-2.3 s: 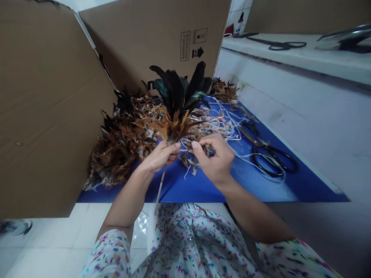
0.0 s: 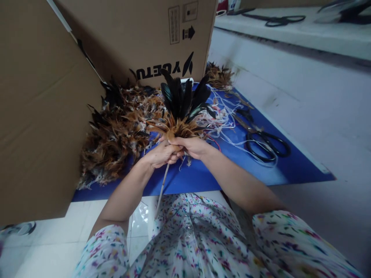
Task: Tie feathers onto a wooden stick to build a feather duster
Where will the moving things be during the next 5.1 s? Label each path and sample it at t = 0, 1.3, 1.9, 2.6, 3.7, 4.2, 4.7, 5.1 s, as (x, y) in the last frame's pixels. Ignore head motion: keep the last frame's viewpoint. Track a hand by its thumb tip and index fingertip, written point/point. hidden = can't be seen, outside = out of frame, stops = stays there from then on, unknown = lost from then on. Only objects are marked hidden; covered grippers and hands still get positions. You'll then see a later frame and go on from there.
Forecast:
feather bundle on wooden stick: (179, 128) (185, 135) (168, 122) (169, 123) stops
red string: (216, 144) (216, 144) (216, 144) (222, 148) (264, 138) (228, 169) stops
white string piece: hidden hidden hidden hidden hidden hidden (224, 127) (244, 107)
left hand: (185, 147)/(177, 153) (192, 151)/(179, 157) (179, 136)/(171, 141) (180, 137)/(172, 144) stops
right hand: (167, 141)/(170, 146) (186, 116)/(180, 115) (225, 123)/(225, 123) (220, 138)/(221, 139) (256, 127)/(254, 124) (237, 141)/(236, 144) (230, 125)/(225, 125) (251, 98)/(252, 101)

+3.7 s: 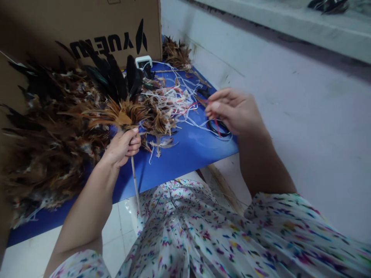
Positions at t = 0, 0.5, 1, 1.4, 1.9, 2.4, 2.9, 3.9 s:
feather bundle on wooden stick: (123, 116) (125, 116) (126, 116) (126, 116) (125, 115) (129, 117) (131, 118) (154, 120)
red string: (215, 118) (192, 155) stops
white string piece: hidden hidden (187, 111) (200, 87) (224, 74) (153, 144) (145, 137) (162, 135)
left hand: (142, 129)/(133, 140) (142, 130)/(134, 140) (142, 130)/(134, 142) (141, 131)/(134, 142) (141, 130)/(134, 142) (144, 131)/(142, 138) (146, 133)/(138, 140) (164, 133)/(152, 142)
right hand: (210, 107)/(208, 104) (199, 123)/(198, 126) (191, 107)/(188, 109) (205, 77)/(206, 80) (226, 43)/(229, 51) (151, 134)/(152, 137) (148, 135)/(149, 137) (166, 130)/(167, 130)

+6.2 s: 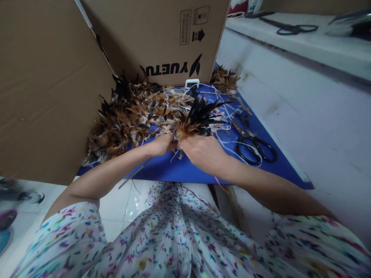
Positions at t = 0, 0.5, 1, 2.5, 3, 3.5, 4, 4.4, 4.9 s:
feather bundle on wooden stick: (185, 129) (193, 149) (178, 126) (175, 122) (175, 125) stops
left hand: (180, 146)/(173, 143) (179, 148)/(177, 147) (179, 143)/(165, 149) (175, 135)/(176, 138) (173, 138)/(169, 135) (171, 141)/(172, 141) (171, 141)/(171, 142) (173, 137)/(174, 136) (171, 136)/(171, 138)
right hand: (185, 145)/(183, 147) (177, 141)/(180, 142) unknown

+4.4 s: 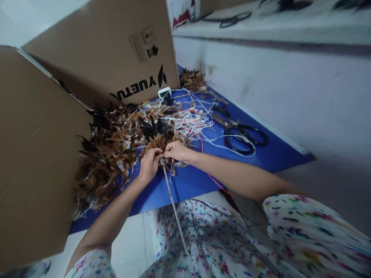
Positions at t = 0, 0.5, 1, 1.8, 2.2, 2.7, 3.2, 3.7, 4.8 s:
left hand: (160, 154)/(161, 153) (158, 154)/(159, 155) (159, 155)/(159, 157) (164, 157)/(161, 159) (165, 157)/(163, 160) (166, 159)/(162, 161) (165, 159)/(160, 160) (166, 161)/(159, 161) (161, 164)/(165, 164)

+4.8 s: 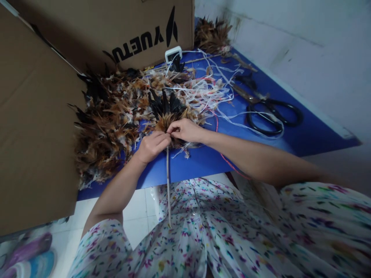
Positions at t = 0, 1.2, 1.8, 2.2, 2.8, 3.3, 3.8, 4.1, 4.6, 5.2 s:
left hand: (167, 142)/(171, 142) (167, 144)/(171, 145) (163, 142)/(168, 140) (161, 134)/(162, 133) (156, 134)/(163, 131) (161, 132)/(160, 133) (163, 133)/(160, 136) (166, 133)/(162, 133) (169, 137)/(164, 136) (168, 137)/(167, 137)
right hand: (173, 134)/(167, 135) (173, 134)/(168, 135) (172, 131)/(170, 133) (174, 126)/(171, 128) (176, 126)/(173, 128) (176, 128)/(174, 129) (175, 129)/(172, 130) (173, 131)/(170, 132) (171, 134)/(170, 136) (169, 137)/(169, 137)

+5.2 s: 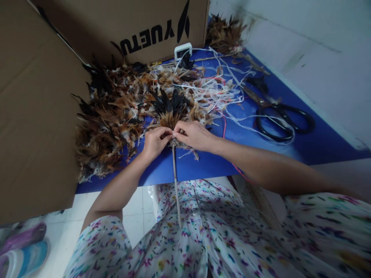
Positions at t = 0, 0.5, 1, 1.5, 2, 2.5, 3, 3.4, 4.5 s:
left hand: (174, 135)/(172, 135) (173, 135)/(172, 135) (173, 135)/(171, 136) (175, 137)/(168, 136) (171, 136)/(171, 137) (169, 135)/(171, 136) (170, 133)/(169, 135) (169, 133)/(167, 134) (166, 134)/(165, 132)

